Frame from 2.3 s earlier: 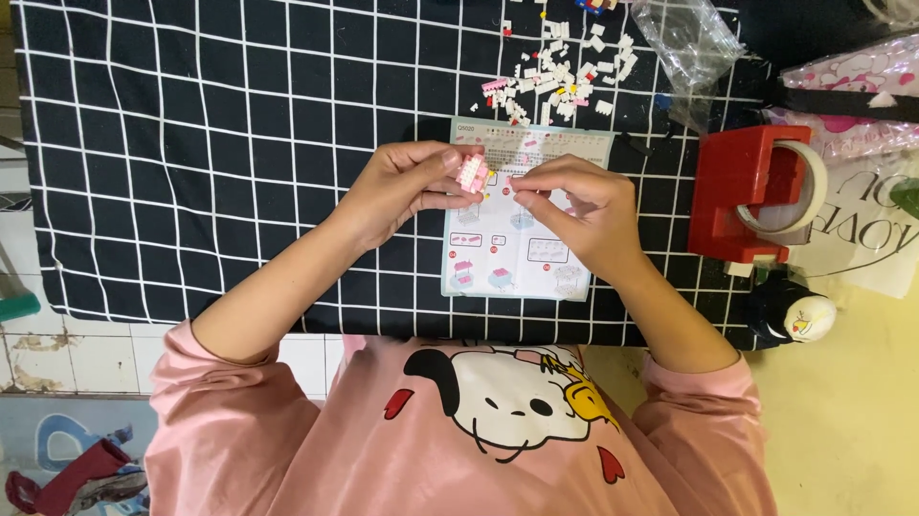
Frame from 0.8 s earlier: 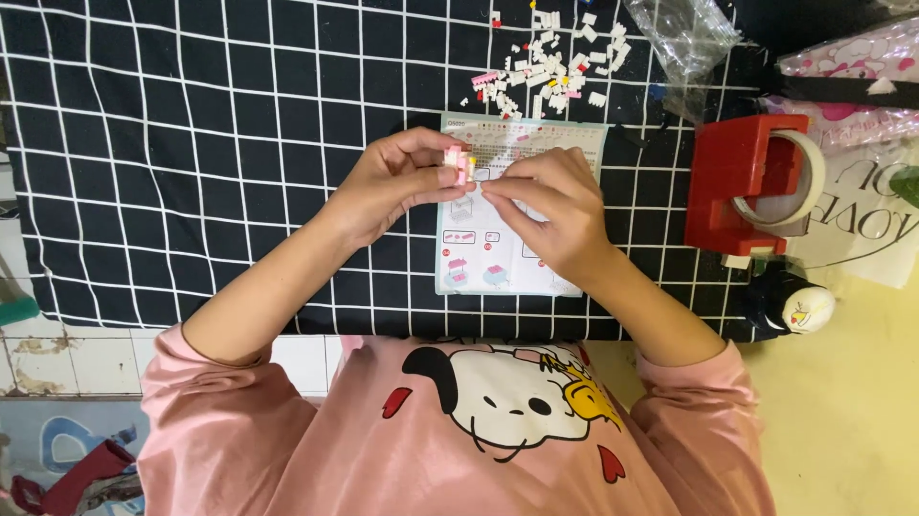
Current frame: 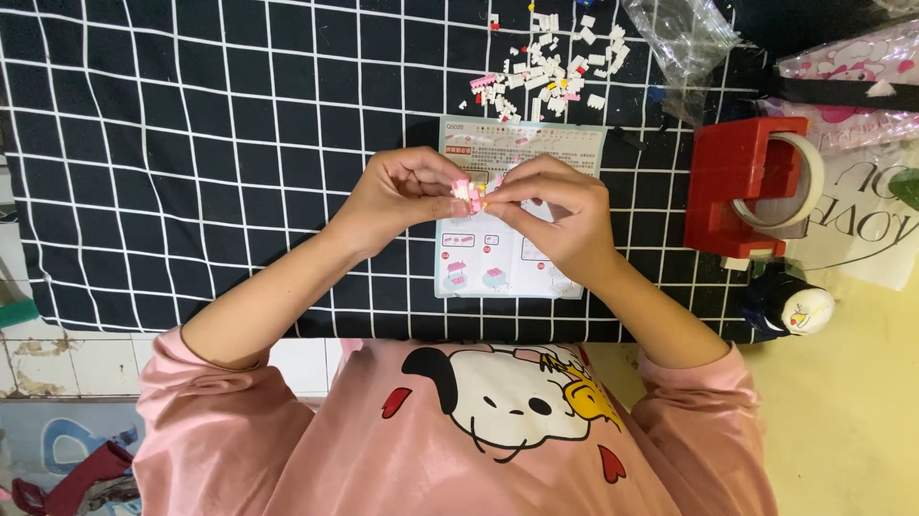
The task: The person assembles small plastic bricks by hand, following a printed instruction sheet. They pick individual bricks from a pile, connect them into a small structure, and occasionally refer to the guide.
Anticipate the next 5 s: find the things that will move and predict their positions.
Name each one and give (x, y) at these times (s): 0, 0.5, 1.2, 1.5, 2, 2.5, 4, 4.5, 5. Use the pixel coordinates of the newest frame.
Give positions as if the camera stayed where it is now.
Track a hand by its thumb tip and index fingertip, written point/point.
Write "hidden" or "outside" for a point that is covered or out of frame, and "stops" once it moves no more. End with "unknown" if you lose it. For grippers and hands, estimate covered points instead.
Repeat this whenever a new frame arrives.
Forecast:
pink and white brick model: (468, 195) (472, 215) (479, 204) (454, 154) (466, 168) (473, 183) (487, 206) stops
tiny pink brick: hidden hidden hidden hidden (525, 180) (522, 183) (528, 187) (501, 207) (498, 207)
left hand: (467, 212)/(468, 181) (469, 233)/(475, 199) (476, 225)/(480, 189) (452, 164)/(461, 129) (466, 196)/(470, 150) (472, 196)/(480, 169) (491, 223)/(496, 194) (489, 213)/(491, 193) (492, 214)/(489, 195)
right hand: (487, 205)/(487, 199) (490, 229)/(487, 219) (494, 224)/(502, 183) (537, 170)/(546, 144) (531, 189)/(523, 173) (531, 188)/(529, 186) (534, 191)/(537, 191) (505, 213)/(508, 208) (501, 208)/(506, 205)

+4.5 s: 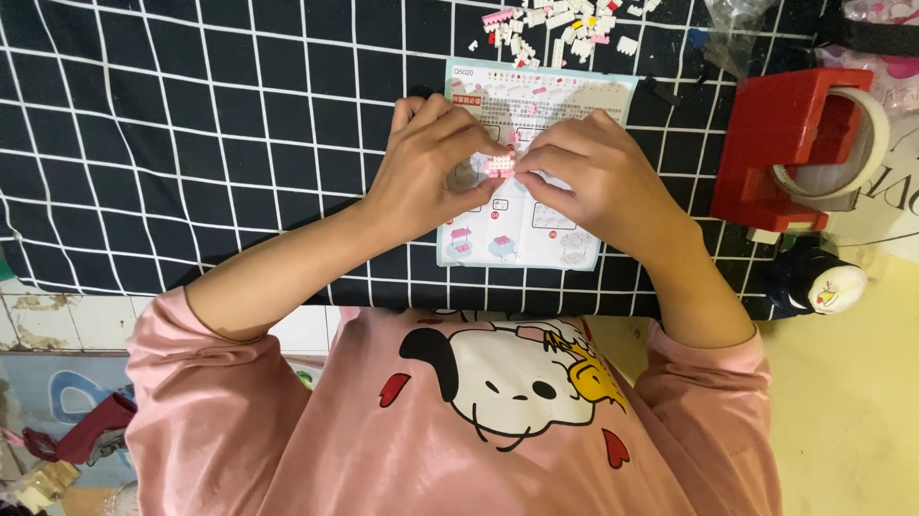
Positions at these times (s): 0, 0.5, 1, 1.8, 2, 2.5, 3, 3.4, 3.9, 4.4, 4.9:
right hand: (519, 175)/(523, 169) (514, 170)/(521, 165) (522, 165)/(525, 168) (523, 162)/(531, 179) (525, 157)/(536, 178) (540, 151)/(540, 173) (541, 145)/(544, 172) (541, 147)/(537, 168) (551, 149)/(544, 173) (545, 160)/(531, 170) (521, 164)/(517, 164)

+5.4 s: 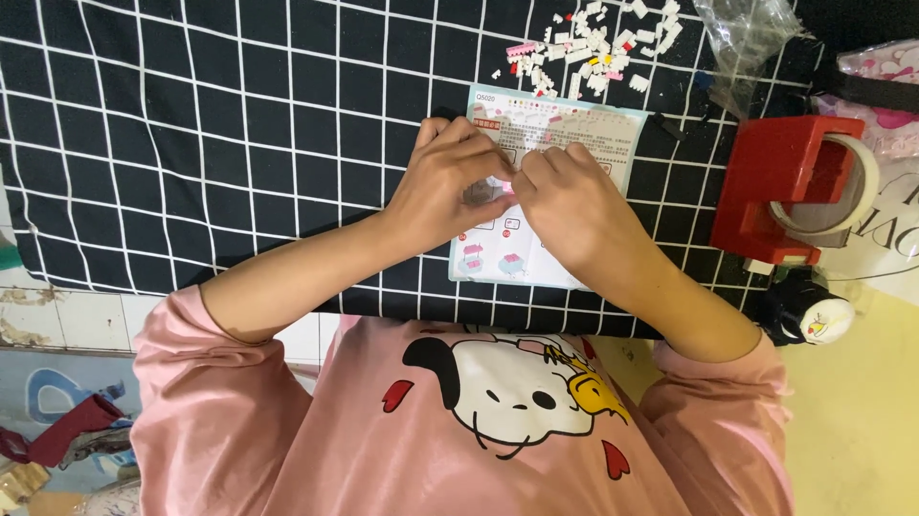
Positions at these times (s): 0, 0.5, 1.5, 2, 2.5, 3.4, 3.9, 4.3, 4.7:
right hand: (528, 189)/(530, 192) (544, 173)/(549, 188) (566, 174)/(558, 199) (557, 170)/(567, 193) (558, 175)/(561, 191) (537, 174)/(554, 183) (533, 178)/(555, 192) (552, 174)/(554, 189) (565, 178)/(550, 188)

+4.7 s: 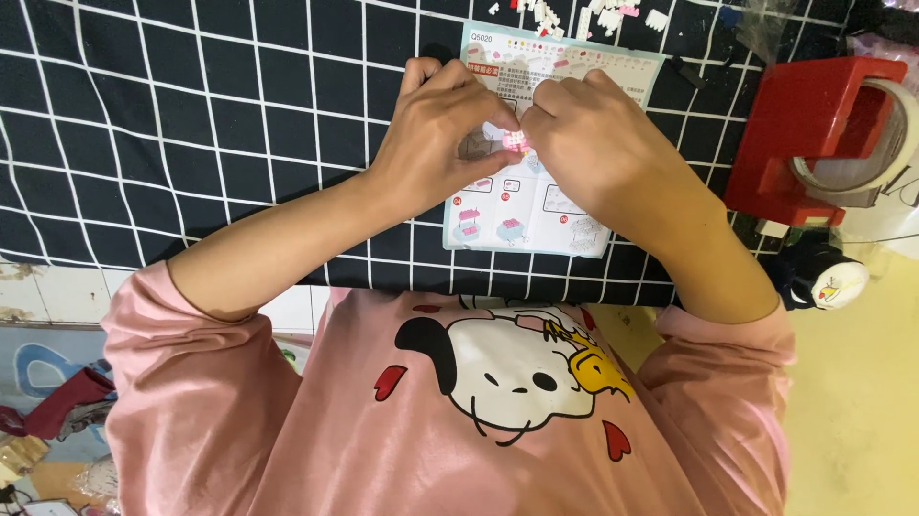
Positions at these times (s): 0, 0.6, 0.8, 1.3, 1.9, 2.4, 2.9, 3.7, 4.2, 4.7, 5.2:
left hand: (523, 156)/(511, 128) (519, 158)/(498, 133) (525, 136)/(519, 130) (515, 132)/(520, 136) (517, 139)/(503, 142) (518, 144)/(515, 127) (524, 144)/(522, 121) (523, 135)/(513, 130) (516, 143)/(498, 146) (508, 134)/(505, 146) (505, 134)/(509, 145)
right hand: (570, 134)/(553, 146) (555, 135)/(554, 155) (533, 137)/(537, 140) (555, 133)/(553, 121) (541, 146)/(538, 137) (557, 131)/(560, 132) (564, 135)/(564, 131) (524, 143)/(536, 147) (530, 141)/(529, 147) (540, 136)/(534, 151) (572, 132)/(565, 129)

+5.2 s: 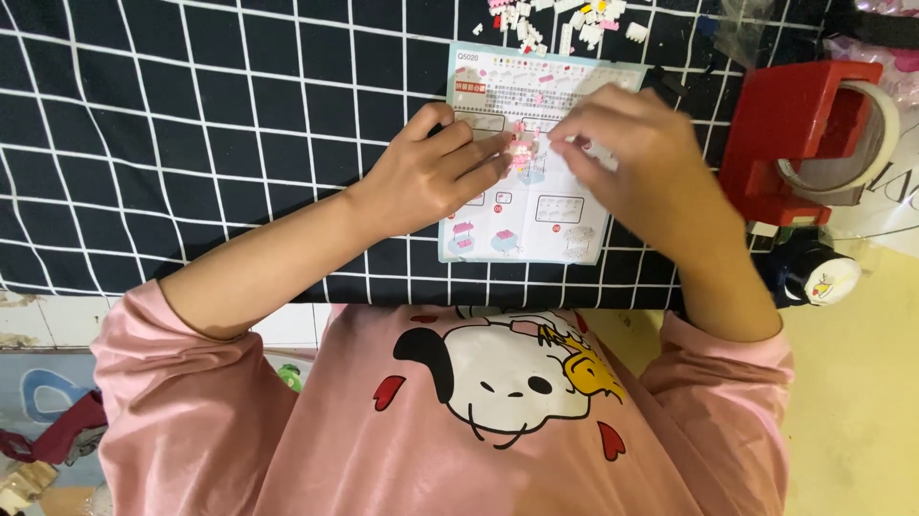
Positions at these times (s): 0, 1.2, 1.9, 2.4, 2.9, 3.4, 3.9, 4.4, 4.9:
left hand: (495, 150)/(498, 159) (498, 156)/(497, 160) (495, 158)/(497, 163) (499, 161)/(506, 161) (495, 151)/(496, 161) (501, 168)/(506, 158) stops
right hand: (559, 145)/(552, 143) (532, 159)/(529, 155) (516, 157)/(521, 149) (511, 155)/(528, 151) (578, 125)/(573, 101) (550, 135)/(544, 138) (541, 143)/(537, 141) (532, 160)/(526, 154) (532, 161)/(532, 156)

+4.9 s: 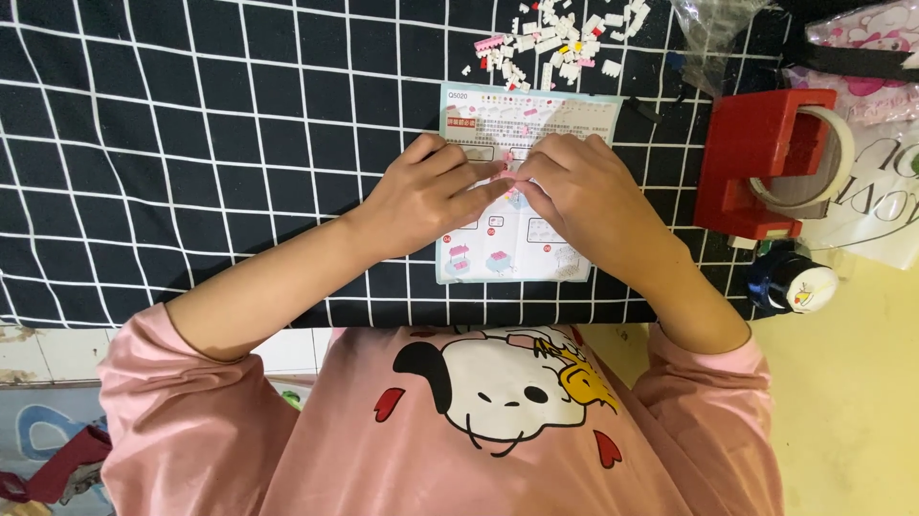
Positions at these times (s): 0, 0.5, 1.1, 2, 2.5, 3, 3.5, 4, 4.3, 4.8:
tiny pink brick: hidden hidden hidden (522, 132) (506, 163) hidden hidden hidden hidden hidden
right hand: (524, 185)/(524, 180) (527, 182)/(518, 173) (525, 183)/(515, 177) (533, 138)/(529, 135) (517, 172)/(516, 169) (505, 179)/(502, 179) (508, 171)/(510, 174) (512, 172)/(508, 171) (512, 170)/(510, 172) (531, 144)/(524, 142)

